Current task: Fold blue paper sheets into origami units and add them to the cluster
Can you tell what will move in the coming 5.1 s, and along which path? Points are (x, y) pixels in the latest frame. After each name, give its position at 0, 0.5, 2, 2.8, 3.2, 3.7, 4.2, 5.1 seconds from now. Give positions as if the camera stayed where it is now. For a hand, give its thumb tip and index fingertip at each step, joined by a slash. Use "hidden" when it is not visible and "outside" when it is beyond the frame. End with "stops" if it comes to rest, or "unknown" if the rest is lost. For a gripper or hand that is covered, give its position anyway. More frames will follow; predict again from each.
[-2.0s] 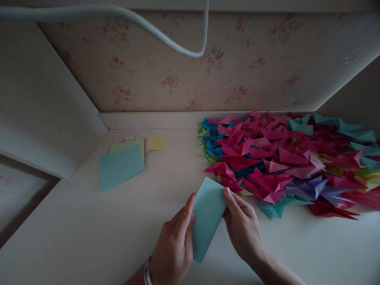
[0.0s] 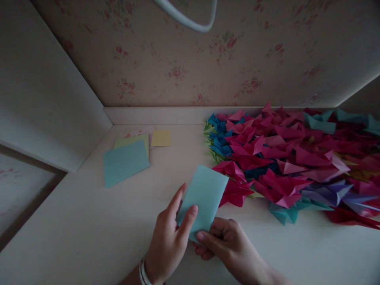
light blue origami paper: (203, 203) (212, 218) (207, 197) (206, 201) (203, 206) (200, 216) (194, 235) (198, 238)
left hand: (192, 206)/(187, 185) (202, 222)/(201, 198) (199, 213)/(201, 223) (196, 216)/(191, 230) (205, 218)/(199, 208) (199, 211)/(195, 200) (193, 207)/(193, 212) (188, 205)/(190, 211)
right hand: (194, 233)/(193, 245) (229, 198)/(230, 223) (219, 212)/(216, 219) (219, 206)/(215, 206) (216, 206)/(214, 219) (211, 212)/(212, 225) (202, 221)/(204, 239) (207, 216)/(209, 243)

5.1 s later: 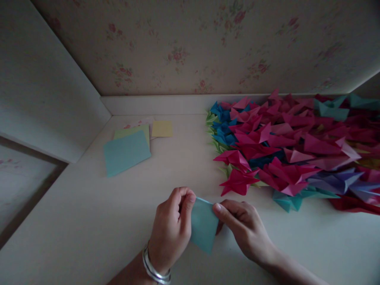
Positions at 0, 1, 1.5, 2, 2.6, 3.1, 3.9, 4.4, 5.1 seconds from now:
light blue origami paper: (202, 225) (201, 220) (200, 215) (199, 224) (199, 222) (206, 229) (199, 192) (209, 185) (202, 184)
left hand: (192, 194)/(194, 199) (189, 193)/(191, 197) (187, 192)/(190, 192) (196, 204)/(201, 210) (192, 190)/(196, 197) (194, 199)/(201, 191) (183, 188)/(174, 192) (203, 210)/(207, 199) (201, 201)/(200, 196)
right hand: (212, 203)/(214, 230) (209, 204)/(213, 235) (205, 211)/(209, 239) (203, 218)/(208, 235) (214, 204)/(216, 225) (217, 204)/(219, 224) (219, 224)/(208, 214) (234, 206)/(224, 206) (225, 201)/(225, 212)

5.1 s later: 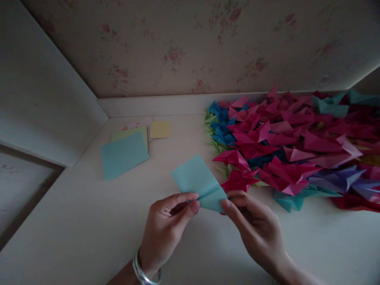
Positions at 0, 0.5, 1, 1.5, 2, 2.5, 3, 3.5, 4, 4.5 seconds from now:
light blue origami paper: (201, 185) (201, 188) (198, 186) (198, 190) (208, 199) (192, 185) (194, 197) (207, 193) (207, 188) (209, 191)
left hand: (199, 204)/(199, 198) (200, 204)/(199, 199) (196, 196)/(174, 171) (198, 199)/(202, 212) (204, 211)/(210, 223) (188, 191)/(190, 204) (180, 196)/(185, 190) (188, 201)/(196, 191) (198, 207)/(204, 202) (196, 203)/(198, 198)
right hand: (223, 203)/(224, 214) (221, 201)/(222, 210) (221, 198)/(226, 196) (218, 198)/(223, 191) (201, 213)/(207, 205) (209, 204)/(213, 198) (219, 215)/(230, 188) (219, 214)/(211, 211) (222, 200)/(221, 207) (221, 201)/(224, 204)

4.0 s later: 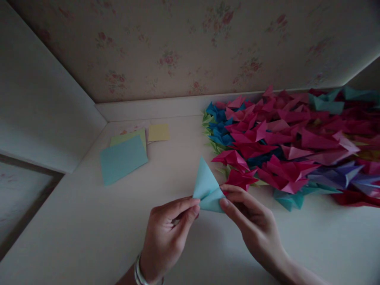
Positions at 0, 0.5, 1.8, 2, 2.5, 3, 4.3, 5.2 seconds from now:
light blue origami paper: (207, 190) (208, 193) (212, 196) (212, 196) (211, 194) (210, 197) (214, 202) (197, 189)
left hand: (198, 209)/(203, 204) (195, 205)/(198, 200) (202, 215)/(210, 211) (200, 209)/(203, 203) (200, 213)/(208, 205) (197, 212)/(207, 206) (202, 208)/(205, 210) (186, 192)/(184, 192)
right hand: (222, 201)/(221, 208) (220, 203)/(224, 205) (225, 195)/(233, 201) (224, 197)/(229, 197) (223, 195)/(223, 194) (222, 196)/(221, 196) (204, 215)/(210, 190) (209, 205)/(205, 199)

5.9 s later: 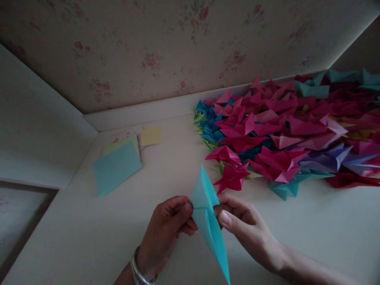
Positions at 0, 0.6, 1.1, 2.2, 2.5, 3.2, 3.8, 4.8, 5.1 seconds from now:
light blue origami paper: (207, 213) (209, 215) (210, 218) (214, 218) (222, 230) (204, 226) (206, 228) (189, 205) (193, 207)
left hand: (196, 203)/(196, 211) (197, 207)/(196, 214) (197, 208)/(198, 216) (195, 205)/(201, 207) (203, 209)/(211, 209) (190, 203)/(195, 202) (195, 206)/(195, 228) (184, 197)/(182, 178) (186, 209)/(189, 187)
right hand: (219, 213)/(207, 215) (217, 217)/(203, 218) (218, 217)/(204, 221) (214, 215)/(214, 186) (220, 213)/(212, 193) (210, 205)/(202, 198) (206, 202)/(208, 217) (205, 199)/(201, 207) (215, 199)/(205, 187)

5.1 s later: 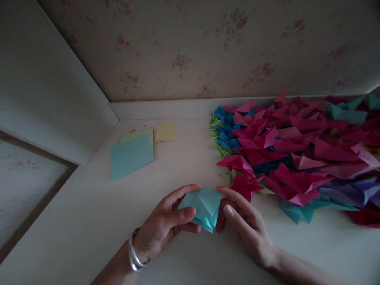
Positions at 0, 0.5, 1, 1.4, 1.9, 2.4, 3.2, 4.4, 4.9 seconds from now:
light blue origami paper: (202, 207) (203, 214) (205, 202) (203, 213) (208, 221) (207, 211) (214, 212) (213, 215) (206, 230)
left hand: (198, 207)/(200, 188) (203, 216)/(205, 197) (203, 220)/(212, 209) (201, 221)/(211, 217) (210, 230)/(218, 226) (215, 221)/(218, 218) (207, 215)/(211, 205) (201, 205)/(193, 203) (208, 208)/(203, 224)
right hand: (226, 205)/(215, 191) (218, 210)/(218, 213) (220, 214)/(222, 220) (219, 227)/(221, 226) (223, 226)/(214, 226) (220, 211)/(218, 220) (225, 203)/(229, 214) (222, 207)/(231, 218) (214, 216)/(217, 218)

